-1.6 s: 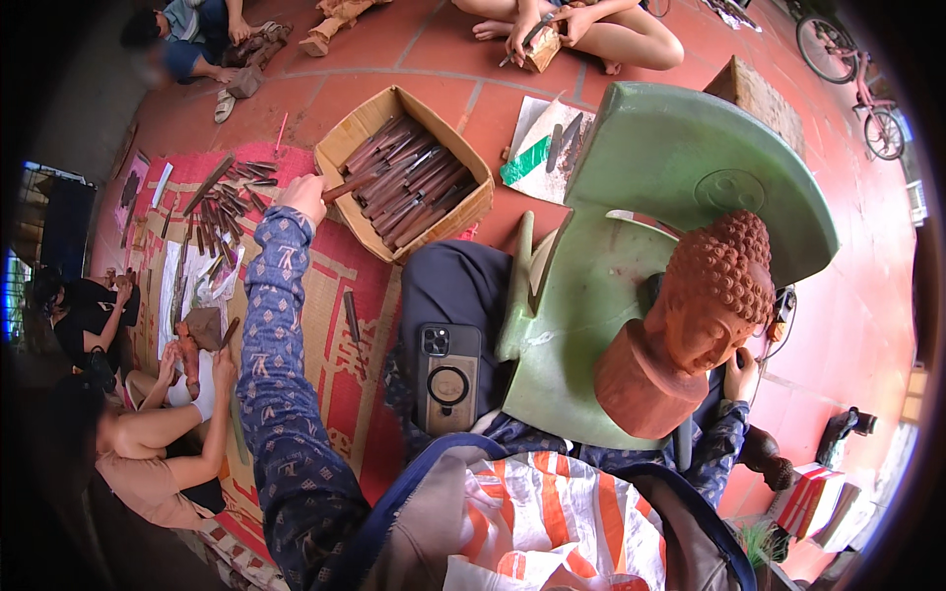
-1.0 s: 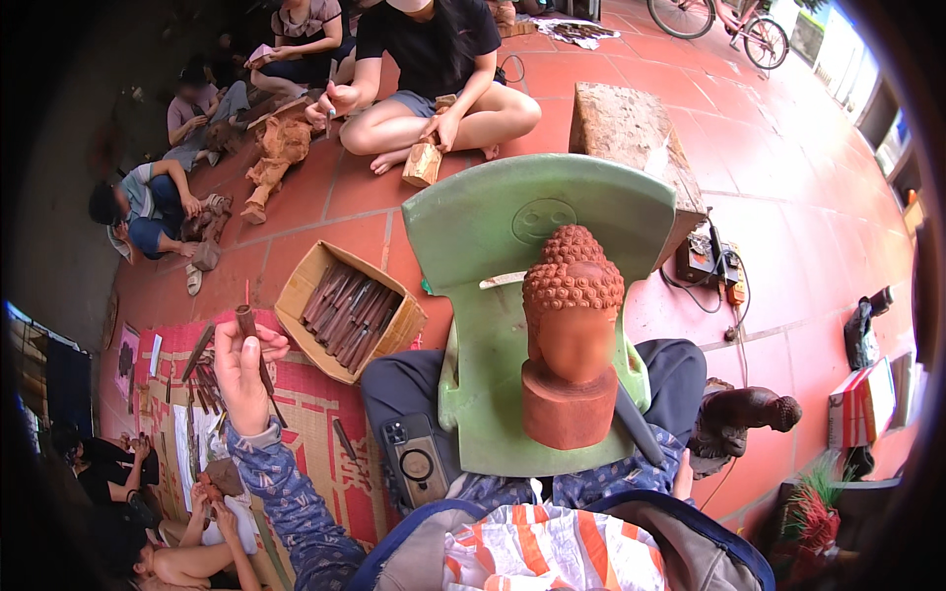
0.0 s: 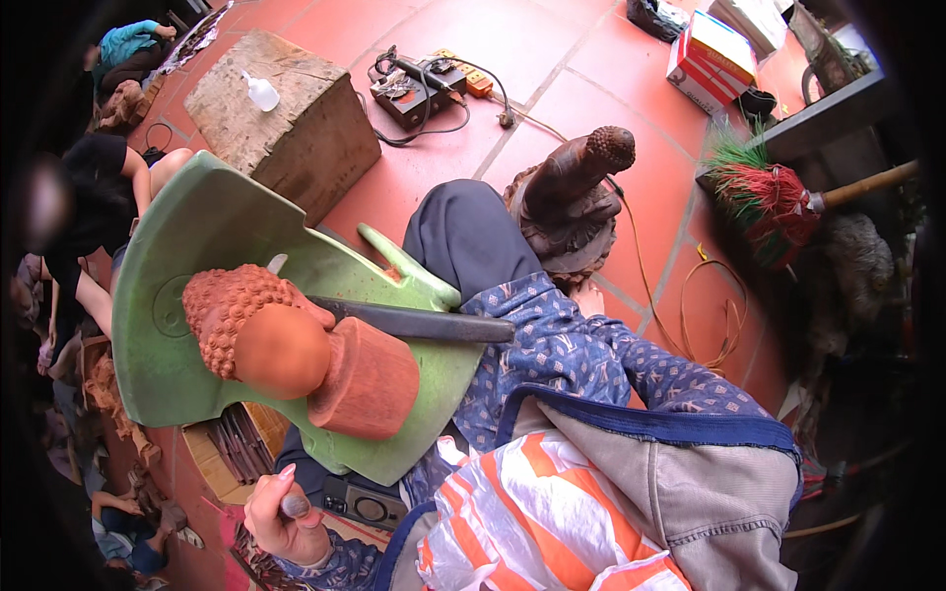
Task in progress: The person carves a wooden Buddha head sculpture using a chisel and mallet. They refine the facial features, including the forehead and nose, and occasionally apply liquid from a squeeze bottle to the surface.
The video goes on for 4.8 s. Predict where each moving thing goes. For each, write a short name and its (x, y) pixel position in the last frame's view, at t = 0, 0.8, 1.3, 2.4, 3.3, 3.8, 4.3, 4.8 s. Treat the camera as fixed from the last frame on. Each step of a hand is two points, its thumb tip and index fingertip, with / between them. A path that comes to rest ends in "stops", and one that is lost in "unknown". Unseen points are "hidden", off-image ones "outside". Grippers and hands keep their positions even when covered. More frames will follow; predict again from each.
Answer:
wooden-handled carving chisel: (296, 507) (330, 495) (429, 517) (412, 468) (390, 463) stops
long dark mallet: (414, 322) (414, 322) (393, 317) (532, 273) (525, 390) (527, 426) (527, 501) (493, 493)
left hand: (318, 516)/(277, 467) (366, 509)/(324, 456) (437, 508)/(451, 511) (520, 580)/(469, 507) (483, 529)/(437, 484) (481, 536)/(435, 486) (476, 531)/(432, 482) (476, 519)/(437, 475)
right hand: (566, 301)/(569, 288) (516, 272)/(505, 245) (430, 327)/(410, 290) (511, 289)/(508, 267) (495, 335)/(507, 302) (498, 328)/(512, 303) (556, 250)/(609, 266) (557, 255)/(610, 281)

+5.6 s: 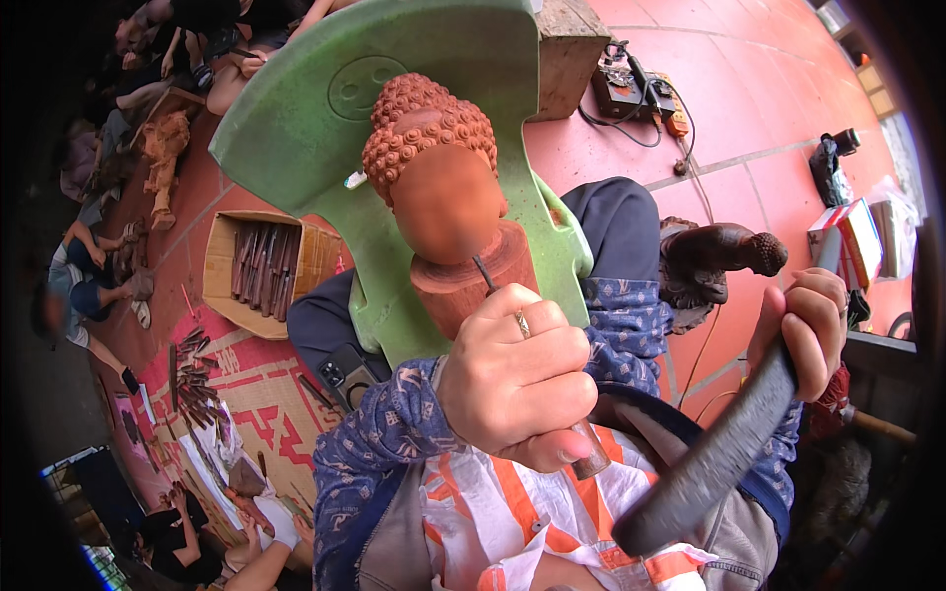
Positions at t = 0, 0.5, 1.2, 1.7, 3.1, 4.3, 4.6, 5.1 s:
wooden-handled carving chisel: (532, 365) (522, 378) (517, 375) (515, 376) (504, 384) (536, 369) (537, 366) (544, 358)
long dark mallet: (743, 421) (743, 416) (733, 427) (721, 426) (732, 438) (744, 438) (723, 416) (750, 416)
left hand: (598, 458)/(556, 397) (583, 503)/(542, 437) (578, 477)/(540, 414) (565, 466)/(531, 414) (534, 514)/(526, 433) (598, 470)/(565, 399) (604, 462)/(569, 393) (621, 454)/(575, 394)
right hand: (758, 294)/(796, 323) (750, 277)/(789, 303) (738, 288)/(776, 312) (742, 304)/(773, 349) (747, 302)/(783, 337) (752, 283)/(784, 315) (754, 279)/(788, 308) (750, 289)/(789, 315)

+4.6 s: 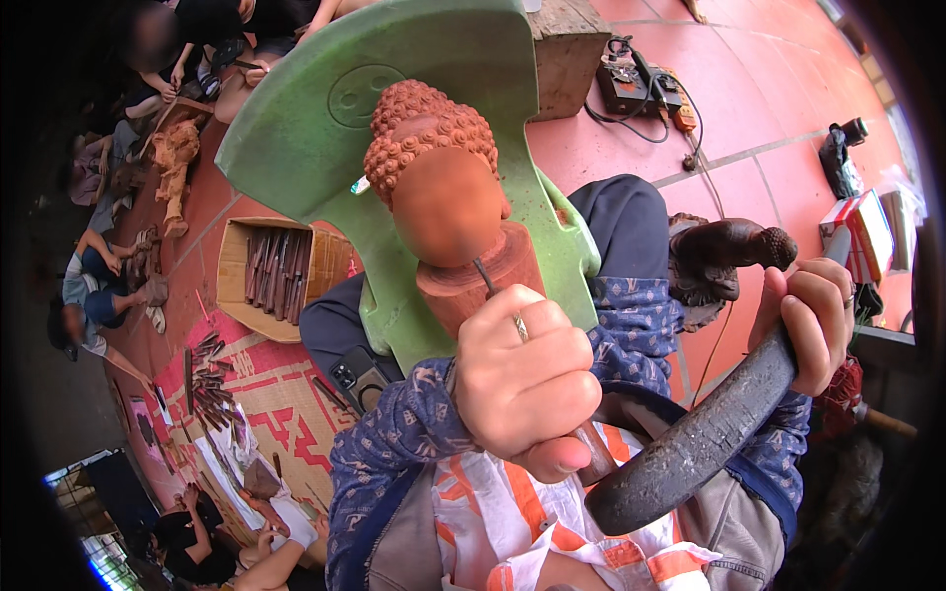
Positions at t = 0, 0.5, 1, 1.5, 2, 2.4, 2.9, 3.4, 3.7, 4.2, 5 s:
wooden-handled carving chisel: (535, 369) (544, 360) (547, 360) (539, 362) (547, 357) (531, 386) (526, 382) (521, 379) (515, 378) (516, 376) (508, 380)
long dark mallet: (727, 418) (755, 419) (756, 427) (761, 423) (737, 396) (748, 417) (734, 415) (731, 434) (722, 438) (735, 451) (725, 473)
left hand: (600, 466)/(570, 395) (621, 457)/(577, 396) (621, 453)/(575, 396) (611, 441)/(566, 393) (622, 429)/(573, 386) (576, 503)/(542, 435) unknown
right hand: (758, 277)/(794, 307) (755, 287)/(795, 314) (750, 291)/(790, 318) (751, 281)/(785, 311) (746, 283)/(783, 309) (751, 277)/(786, 305) (742, 288)/(770, 318) (732, 302)/(769, 333) (741, 313)/(767, 354) (750, 311)/(780, 353) (730, 339)/(759, 392)

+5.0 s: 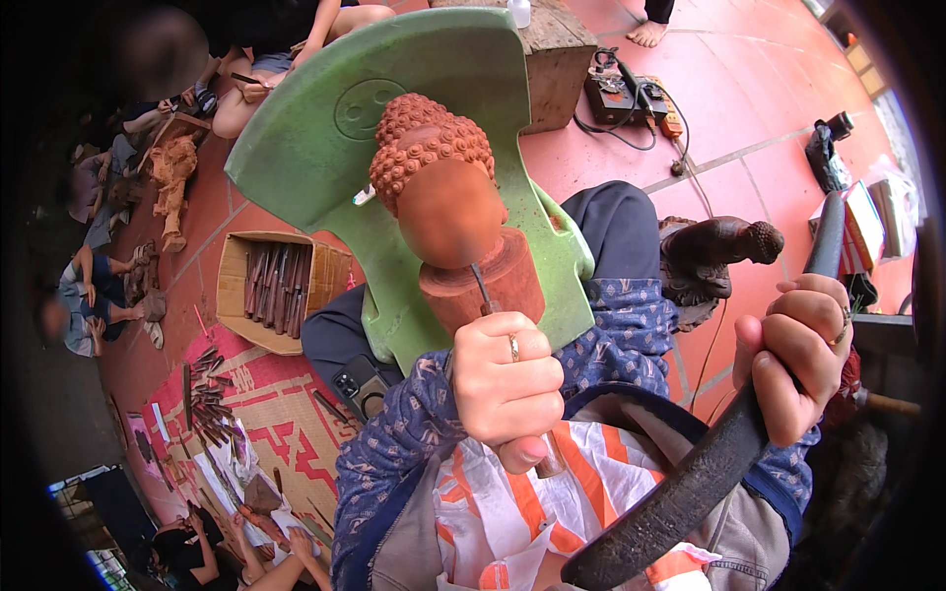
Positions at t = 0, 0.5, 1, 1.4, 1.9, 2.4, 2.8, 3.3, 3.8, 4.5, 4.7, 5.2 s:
wooden-handled carving chisel: (511, 369) (512, 368) (510, 367) (508, 377) (528, 363) (527, 361) (530, 359) (525, 369) (536, 357) (544, 348) (499, 398) (324, 396)
long dark mallet: (727, 443) (711, 416) (730, 433) (727, 421) (722, 407) (719, 405) (726, 402) (727, 396) (732, 402) (746, 394) (749, 394) (669, 220)
left hand: (551, 451)/(532, 401) (545, 439)/(536, 393) (548, 435)/(522, 395) (543, 484)/(534, 419) (586, 439)/(550, 396) (580, 424)/(546, 392) (583, 418)/(546, 389) (572, 463)/(550, 404) (595, 434)/(562, 383) (608, 402)/(570, 371) (486, 481)/(512, 428) (349, 389)/(309, 383)
right hand: (720, 317)/(751, 360) (738, 297)/(757, 343) (726, 313)/(757, 350) (728, 291)/(765, 312) (723, 293)/(752, 313) (727, 292)/(755, 318) (727, 290)/(755, 314) (726, 278)/(760, 299) (720, 286)/(754, 306) (728, 266)/(762, 285) (735, 257)/(767, 276) (644, 270)/(655, 258)

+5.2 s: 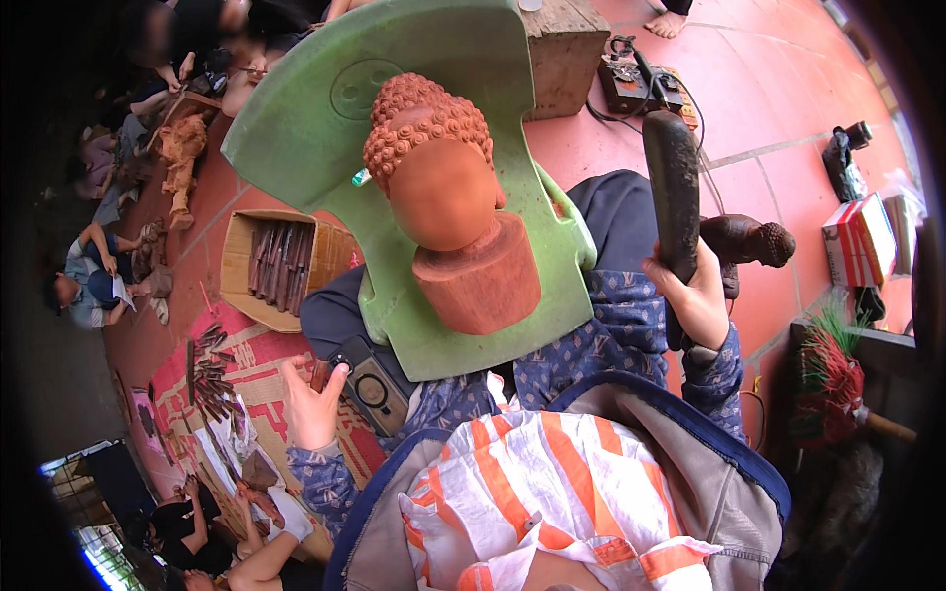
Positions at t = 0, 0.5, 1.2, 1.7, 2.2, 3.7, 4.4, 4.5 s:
wooden-handled carving chisel: (318, 375) (320, 380) hidden hidden hidden hidden (382, 435) (365, 439)
long dark mallet: (676, 214) (656, 223) (660, 203) (664, 204) (663, 208) (658, 197) (661, 206) (657, 196)
smartphone with ring case: (370, 389) (359, 379) (353, 408) (342, 404) (291, 459) (332, 448) (304, 461) (304, 461)
left hand: (342, 369)/(304, 361) (383, 382)/(315, 361) (386, 408)/(346, 408) (380, 405)/(355, 397) (320, 465)/(328, 419) (401, 419)/(397, 396) (393, 438)/(387, 438) (376, 436)/(372, 435)
right hand: (647, 264)/(659, 253) (635, 258)/(646, 250) (649, 243)/(653, 240) (653, 236)/(657, 236) stops

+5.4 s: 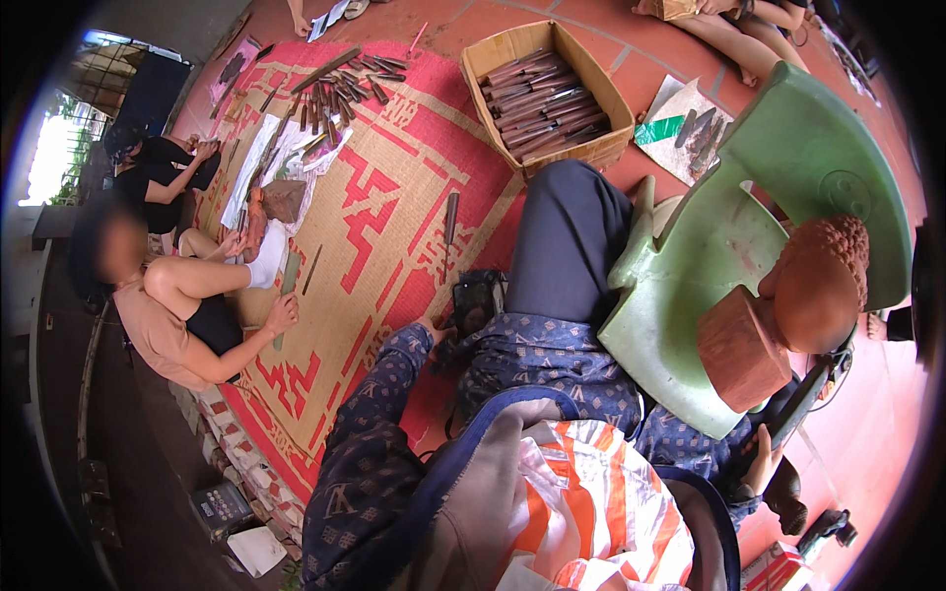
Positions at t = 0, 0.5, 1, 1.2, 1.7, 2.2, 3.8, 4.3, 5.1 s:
wooden-handled carving chisel: (440, 321) hidden hidden hidden (429, 259) (441, 290) hidden hidden hidden
smartphone with ring case: (471, 306) (471, 306) (471, 306) (471, 306) (471, 306) (471, 306) (499, 265) (510, 266) (509, 271)
left hand: (456, 334)/(441, 322) (459, 356)/(445, 354) (438, 348)/(431, 342) (413, 327)/(410, 324) (445, 259)/(444, 254) (450, 301)/(436, 305) (485, 258)/(470, 237) (498, 277)/(473, 238) (505, 286)/(480, 270)

